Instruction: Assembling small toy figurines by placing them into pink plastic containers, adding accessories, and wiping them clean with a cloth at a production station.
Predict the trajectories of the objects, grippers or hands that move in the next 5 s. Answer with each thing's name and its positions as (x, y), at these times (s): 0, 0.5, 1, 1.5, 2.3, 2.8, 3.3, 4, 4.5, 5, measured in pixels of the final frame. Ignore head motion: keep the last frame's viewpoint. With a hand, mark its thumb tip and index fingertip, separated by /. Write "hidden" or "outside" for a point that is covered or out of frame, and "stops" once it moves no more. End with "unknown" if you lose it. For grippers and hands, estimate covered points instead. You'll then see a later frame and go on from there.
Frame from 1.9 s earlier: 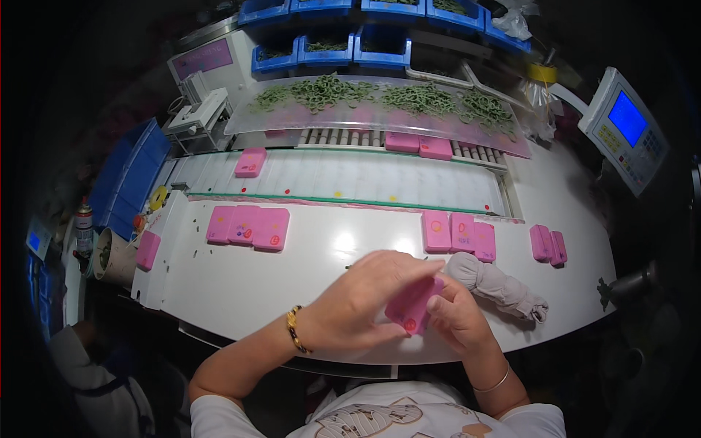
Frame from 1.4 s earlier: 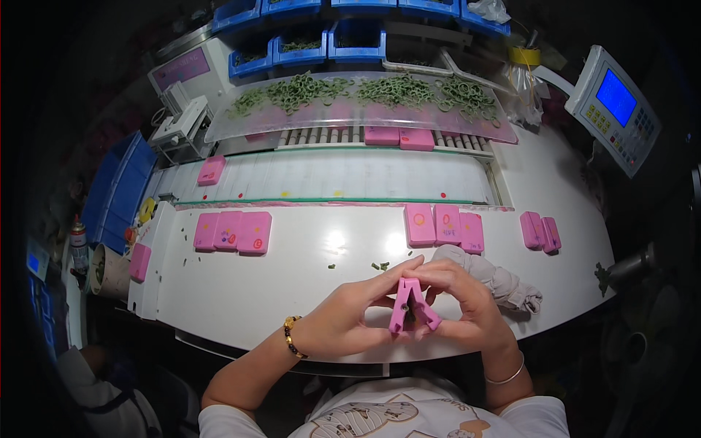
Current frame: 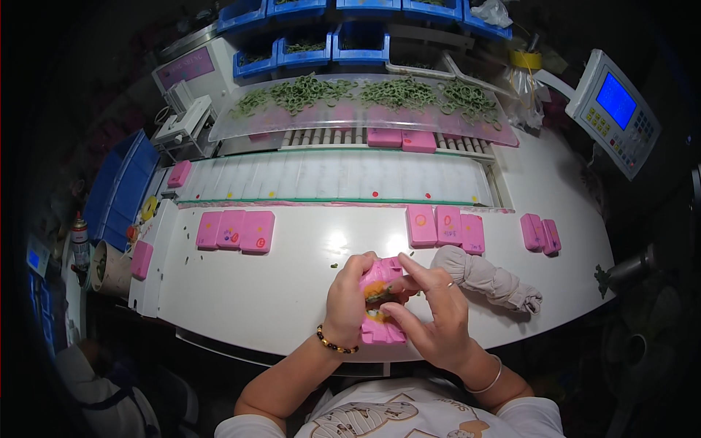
pink rubber mold with red mark: (382, 301) (379, 301) (378, 310) (379, 343) (375, 327) (378, 335) (379, 110) (369, 270) (393, 292) (391, 293)
knotted white cloth pouch: (485, 277) (485, 277) (485, 277) (485, 277) (485, 277) (485, 277) (485, 277) (471, 279) (433, 307) (438, 306)
small green molded ring piece: (378, 296) (375, 300) (403, 277) (394, 286) (385, 271) (403, 286) (393, 61) hidden hidden hidden
left hand: (364, 255)/(388, 271) (356, 255)/(378, 267) (346, 245)/(385, 268) (394, 304)/(405, 308) (389, 289)/(395, 293) (407, 301)/(408, 305) (404, 94)/(405, 116) (364, 222)/(375, 238) (377, 243)/(397, 242) (385, 252)/(398, 258)
right hand: (387, 309)/(408, 255) (386, 308)/(388, 289) (411, 297)/(424, 292) (408, 315)/(411, 305) (418, 283)/(411, 264) (410, 291)/(398, 274) (439, 287)/(443, 251) (471, 300)/(457, 254) (442, 321)/(412, 301) (423, 319)/(392, 299)

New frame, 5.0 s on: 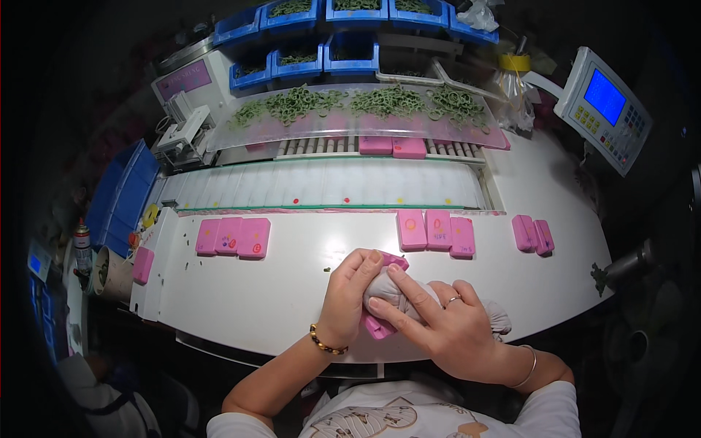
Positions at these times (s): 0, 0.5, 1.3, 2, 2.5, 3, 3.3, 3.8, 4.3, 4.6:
pink rubber mold with red mark: (382, 293) (337, 270) (387, 301) (397, 309) (394, 296) (397, 302) (393, 302) (396, 303) (393, 302) (389, 305)
knotted white cloth pouch: (427, 306) (427, 297) (471, 288) stops
left hand: (375, 255)/(388, 260) (302, 230)/(348, 231) (355, 254)/(391, 261) (393, 288)/(394, 279) (378, 280)/(392, 285) (379, 289)/(390, 285) (376, 290)/(384, 291) (377, 297)/(382, 282) (373, 303)/(379, 282) (369, 301)/(374, 283)
right hand: (413, 319)/(382, 299) (429, 321)/(396, 300) (401, 300)/(405, 263) (407, 289)/(408, 281) (401, 305)/(406, 294) (403, 291)/(408, 286) (401, 296)/(405, 290) (407, 294)/(404, 287) (404, 296)/(402, 288) (403, 300)/(402, 287)

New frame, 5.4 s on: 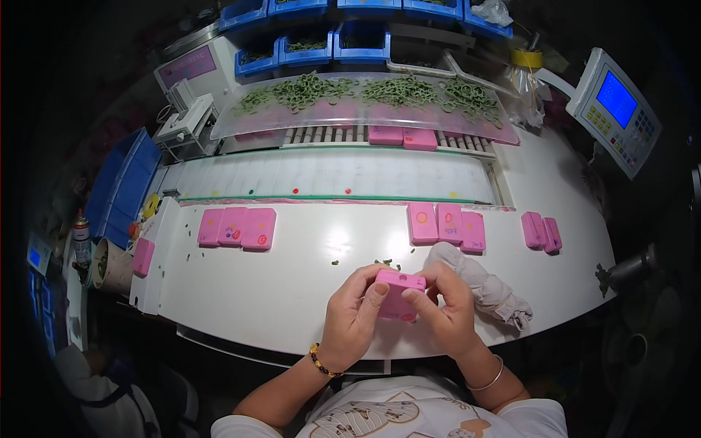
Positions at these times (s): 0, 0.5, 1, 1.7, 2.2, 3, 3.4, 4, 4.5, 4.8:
pink rubber mold with red mark: (399, 296) (413, 271) (302, 159) (189, 170) stops
pink rubber mold with red and yellow marks: (259, 228) (259, 228) (259, 228) (289, 246) (383, 292) (399, 287) (410, 269) (398, 298) (392, 300) (390, 298)
small green molded ring piece: hidden hidden hidden hidden hidden (394, 298) (417, 270) (382, 286) (379, 293) (379, 292)
left hand: (385, 287)/(390, 271) (407, 296)/(389, 271) (318, 170)/(296, 162) (311, 263)/(287, 246) (387, 317)/(379, 271) (400, 328)/(400, 265) (405, 303)/(379, 245) (373, 252)/(398, 270) (374, 252)/(392, 271) (371, 249)/(389, 268)
right hand: (407, 292)/(411, 285) (412, 275)/(415, 271) (398, 299)/(393, 272) (383, 316)/(376, 291) (400, 305)/(400, 264) (403, 317)/(409, 269) (434, 278)/(438, 233) (388, 319)/(406, 251) (388, 304)/(407, 249) (388, 302)/(390, 283)

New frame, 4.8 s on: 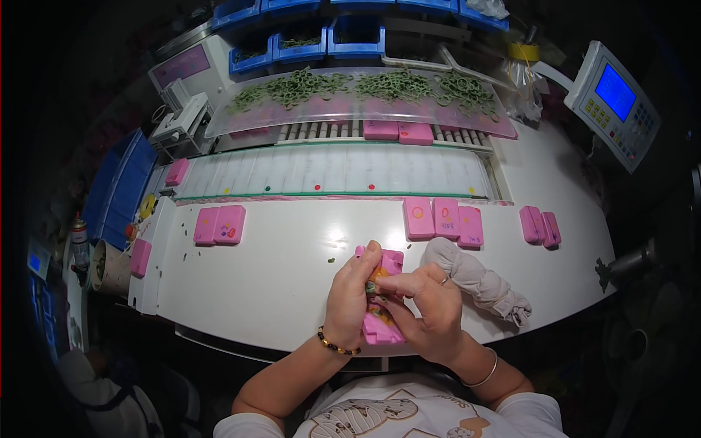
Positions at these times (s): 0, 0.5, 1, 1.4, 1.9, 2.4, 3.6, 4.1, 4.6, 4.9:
pink rubber mold with red and yellow marks: (381, 296) (378, 291) (397, 332) (389, 316) (400, 304) (393, 301) (363, 309) (409, 191) (398, 262) (379, 268)
small green molded ring piece: (375, 288) (407, 273) (402, 267) (394, 270) (396, 284) (401, 294) (393, 267) hidden hidden hidden
left hand: (367, 245)/(385, 264) (344, 235)/(382, 255) (406, 290)/(414, 274) (393, 279)/(393, 270) (393, 288)/(393, 277) (388, 302)/(398, 284) (389, 283)/(385, 286) (425, 137)/(422, 145) (370, 218)/(417, 234) (355, 214)/(410, 235)
right hand: (384, 298)/(386, 279) (414, 278)/(422, 267) (425, 261)/(423, 254) (413, 275)/(413, 265) (408, 281)/(412, 275) (413, 270)/(408, 281) (426, 268)/(424, 262) (427, 283)/(433, 255) (418, 293)/(405, 270) (413, 315)/(395, 295)

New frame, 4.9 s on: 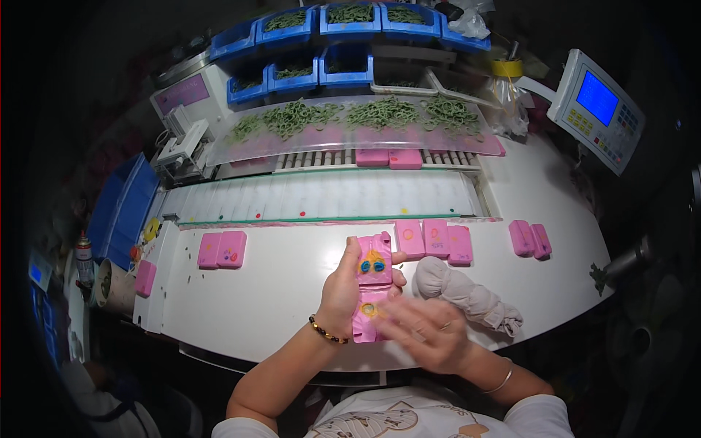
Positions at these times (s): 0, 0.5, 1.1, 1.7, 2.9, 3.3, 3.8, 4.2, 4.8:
pink rubber mold with red and yellow marks: (373, 287) (376, 300) (341, 284) (338, 294) (391, 325) (372, 313) (378, 316) (420, 312) (434, 311)
knotted white cloth pouch: (468, 295) (476, 257) (413, 320) (456, 298) (471, 293) stops
left hand: (348, 237)/(401, 255) (363, 256)/(403, 270) (315, 259)/(363, 252) (307, 264)/(345, 250) (390, 300)/(400, 306) (364, 279)/(390, 290) (371, 283)/(395, 294) (372, 293)/(386, 299) (372, 289)/(394, 287)
right hand: (406, 328)/(387, 310) (458, 275)/(451, 236) (410, 344)/(373, 325) (443, 315)/(424, 289) (398, 287)/(406, 295) (404, 295)/(394, 290) (411, 291)/(399, 293) (396, 304)/(396, 300) (400, 297)/(395, 294)

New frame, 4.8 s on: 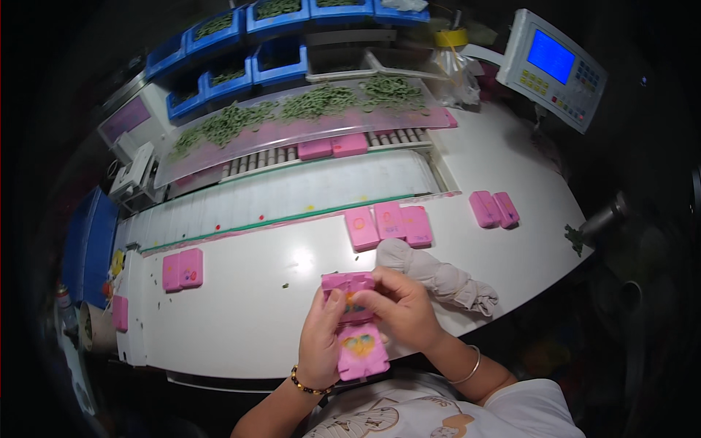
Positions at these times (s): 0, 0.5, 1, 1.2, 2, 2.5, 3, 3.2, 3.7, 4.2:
pink rubber mold with red and yellow marks: (356, 324) (282, 319) (298, 304) (273, 309) (162, 221) stops
pink rubber mold with blue and red marks: (191, 268) (191, 268) (191, 268) (191, 268) (229, 281) (259, 289) (324, 312) (313, 297) (308, 317) (305, 306)
small green molded ring piece: hidden hidden hidden hidden hidden hidden (336, 318) (319, 292) (315, 306) (328, 304)
left hand: (326, 289)/(351, 282) (310, 289)/(351, 283) (341, 295)/(312, 268) (358, 308)/(327, 275) (219, 226)/(192, 220) (283, 301)/(255, 274) (348, 337)/(333, 269) (316, 306)/(306, 254) (288, 270)/(311, 282) (278, 259)/(309, 276)
right hand: (356, 293)/(352, 290) (356, 293)/(348, 278) (363, 291)/(372, 281) (355, 287)/(360, 278) (356, 320)/(347, 291) (345, 334)/(330, 295) (356, 332)/(343, 280) (350, 316)/(352, 267) (333, 335)/(321, 312) (344, 317)/(345, 308)

